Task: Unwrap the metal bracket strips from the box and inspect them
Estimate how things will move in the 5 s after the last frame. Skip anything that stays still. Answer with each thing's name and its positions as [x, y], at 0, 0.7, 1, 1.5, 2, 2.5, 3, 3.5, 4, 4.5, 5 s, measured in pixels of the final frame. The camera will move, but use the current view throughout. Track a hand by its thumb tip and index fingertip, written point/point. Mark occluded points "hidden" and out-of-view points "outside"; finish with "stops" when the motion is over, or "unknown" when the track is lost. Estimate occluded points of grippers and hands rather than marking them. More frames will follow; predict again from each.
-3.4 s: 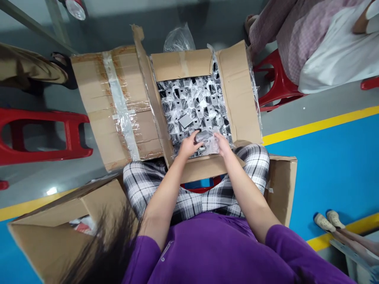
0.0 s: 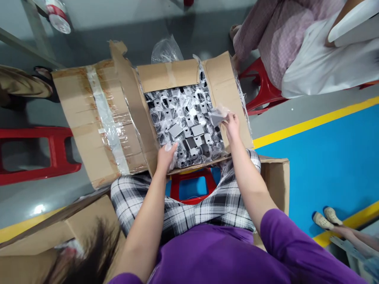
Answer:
grey metal bracket: [217, 118] [195, 136] [193, 140] [203, 140] stops
grey metal bracket: hidden hidden hidden [212, 118] [203, 125] [204, 138] [212, 113] [209, 113] hidden hidden hidden
grey metal bracket: hidden hidden hidden hidden hidden hidden hidden hidden [212, 124] [201, 138] [203, 138]
bunch of clear plastic wrappers: [172, 154] [182, 149] [184, 149] [180, 154] [189, 151] [193, 146] [181, 152] [181, 155] [182, 153] [193, 149] [191, 148]
left hand: [177, 144]/[174, 149] [186, 138]/[187, 138] [183, 136]/[182, 139] [180, 142]/[174, 142] [188, 130]/[188, 126] [190, 131]/[190, 137] [183, 139]/[175, 144] [184, 141]/[181, 142] [186, 137]/[185, 140] [197, 135]/[196, 133] [188, 128]/[188, 137]
right hand: [229, 113]/[227, 117] [196, 137]/[198, 136] [199, 139]/[199, 133] [211, 118]/[209, 118] [209, 123]/[209, 124] [205, 128]/[203, 130] [210, 117]/[210, 110] [207, 124]/[205, 122] [210, 118]/[212, 120] [208, 129]/[208, 130] [205, 129]/[202, 133]

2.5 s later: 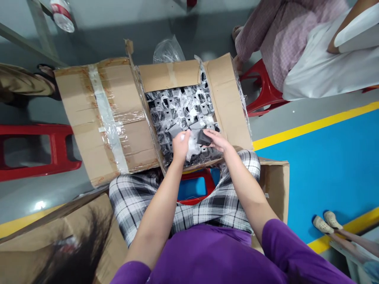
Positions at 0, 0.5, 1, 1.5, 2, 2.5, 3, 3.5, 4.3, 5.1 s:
grey metal bracket: [204, 138] [212, 113] [209, 113] hidden hidden hidden hidden hidden hidden hidden
grey metal bracket: hidden hidden hidden [212, 125] [201, 139] [202, 139] [208, 127] [207, 128] [211, 128] hidden
grey metal bracket: hidden hidden hidden hidden hidden hidden hidden hidden [218, 125] [207, 139]
bunch of clear plastic wrappers: [192, 147] [180, 152] [180, 155] [181, 153] [192, 150] [190, 148] [182, 154] [182, 154] [181, 155] [197, 148]
left hand: [189, 131]/[189, 137] [183, 139]/[174, 144] [183, 141]/[180, 142] [185, 137]/[185, 140] [196, 136]/[195, 133] [187, 129]/[187, 137] [179, 138]/[171, 148] [180, 139]/[173, 148] [182, 140]/[179, 143] [191, 129]/[193, 139]
right hand: [204, 129]/[202, 131] [210, 117]/[211, 110] [206, 124]/[205, 122] [210, 118]/[212, 121] [208, 129]/[207, 130] [204, 130]/[201, 133] [212, 133]/[206, 122] [211, 135]/[201, 122] [223, 121]/[222, 121] [208, 126]/[203, 132]

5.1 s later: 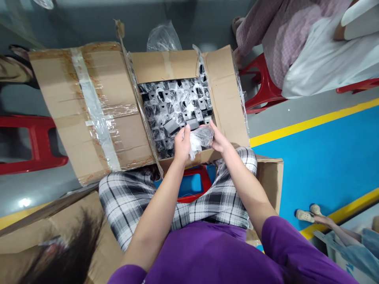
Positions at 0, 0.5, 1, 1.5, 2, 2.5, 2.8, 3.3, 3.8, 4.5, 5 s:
grey metal bracket: [204, 136] [216, 118] [208, 124] hidden hidden hidden hidden hidden hidden hidden hidden
grey metal bracket: hidden hidden [217, 131] [209, 139] [208, 138] [219, 130] [217, 131] [213, 129] hidden hidden hidden
grey metal bracket: hidden hidden hidden hidden hidden hidden hidden hidden hidden [204, 142] [211, 135]
bunch of clear plastic wrappers: [194, 145] [174, 150] [183, 182] [202, 159] [204, 155] [203, 158] [199, 164] [200, 164] [200, 163] [199, 154] [201, 151]
left hand: [188, 125]/[190, 136] [170, 130]/[164, 142] [198, 173]/[196, 170] [201, 136]/[204, 137] [202, 138]/[198, 146] [203, 153]/[199, 152] [202, 153]/[197, 154] [205, 149]/[200, 154] [204, 147]/[200, 153] [195, 134]/[199, 139] [194, 134]/[193, 145]
right hand: [206, 122]/[200, 128] [215, 121]/[214, 114] [219, 134]/[217, 131] [215, 138]/[215, 136] [212, 139]/[208, 138] [218, 130]/[218, 126] [215, 130]/[215, 127] [215, 132]/[211, 128] [214, 130]/[209, 128] unknown

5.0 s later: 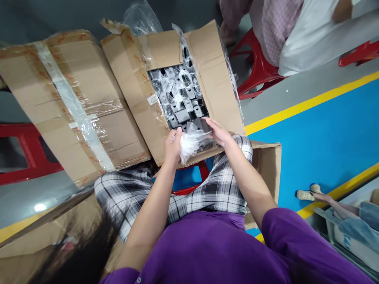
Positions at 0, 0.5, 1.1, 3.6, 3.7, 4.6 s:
bunch of clear plastic wrappers: [191, 144] [200, 162] [196, 162] hidden [156, 184] [185, 151]
left hand: [181, 127]/[182, 138] [200, 154]/[192, 160] [200, 153]/[197, 155] unknown
right hand: [206, 119]/[201, 119] [203, 122]/[206, 118] [217, 135]/[212, 130] unknown

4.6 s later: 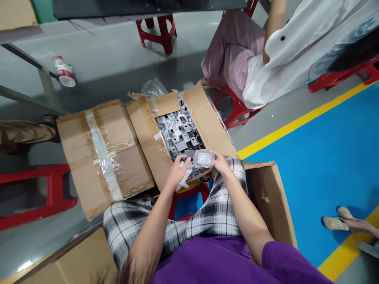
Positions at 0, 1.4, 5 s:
bunch of clear plastic wrappers: [185, 175] [205, 177] [190, 193]
left hand: [188, 161]/[187, 161] [205, 174]/[206, 175] [194, 185]/[196, 180]

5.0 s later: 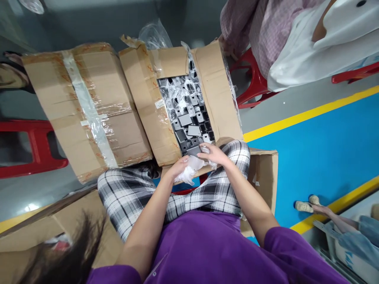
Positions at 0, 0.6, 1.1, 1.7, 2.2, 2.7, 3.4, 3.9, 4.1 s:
grey metal bracket: [194, 151] [210, 145] hidden hidden hidden hidden hidden hidden hidden
grey metal bracket: hidden hidden [202, 140] [197, 143] [191, 133] [200, 131] stops
bunch of clear plastic wrappers: [189, 170] [191, 170] [185, 165] [182, 159] [181, 152] [180, 163] [171, 160] [178, 173] [181, 173]
left hand: [195, 162]/[196, 158] [199, 170]/[193, 171] [187, 165]/[187, 167] [194, 142]/[192, 135] [178, 134]/[181, 138] [177, 141]/[185, 148] [164, 146]/[178, 142] [184, 155]/[180, 164] [186, 160]/[186, 167]
right hand: [200, 154]/[200, 146] [215, 146]/[211, 141] [202, 142]/[201, 138] [201, 132]/[206, 137] [192, 132]/[189, 141] [176, 145]/[174, 143] [167, 156]/[163, 147] [202, 151]/[202, 148] [203, 150]/[202, 150]

